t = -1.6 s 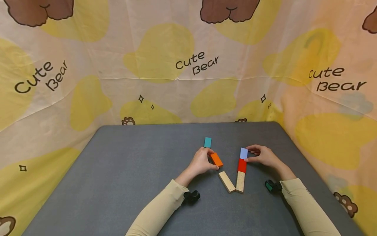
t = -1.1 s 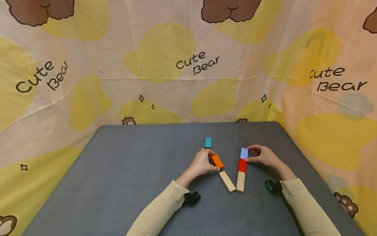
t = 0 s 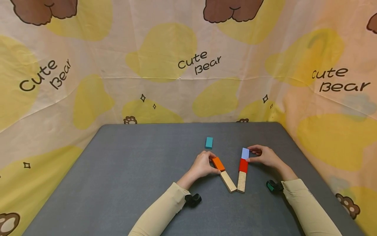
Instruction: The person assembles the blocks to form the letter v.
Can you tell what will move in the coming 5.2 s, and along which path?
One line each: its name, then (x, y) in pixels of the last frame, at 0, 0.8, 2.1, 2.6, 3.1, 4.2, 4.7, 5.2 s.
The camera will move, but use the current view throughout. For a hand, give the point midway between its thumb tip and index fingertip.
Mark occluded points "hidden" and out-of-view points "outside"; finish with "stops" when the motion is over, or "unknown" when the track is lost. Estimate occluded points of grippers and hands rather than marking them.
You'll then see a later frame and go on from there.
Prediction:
left hand: (216, 166) (217, 166) (217, 167) (217, 167) (217, 166) (217, 166) (211, 156) (206, 149)

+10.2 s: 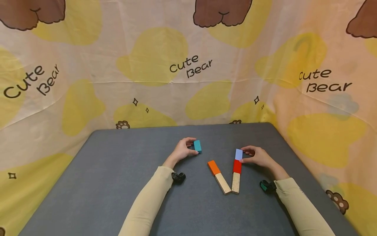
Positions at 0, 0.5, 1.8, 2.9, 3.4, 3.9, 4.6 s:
teal block: (197, 146) (198, 147) (203, 148) (206, 149) (207, 150) stops
left hand: (195, 146) (196, 147) (201, 148) (204, 150) (205, 151) stops

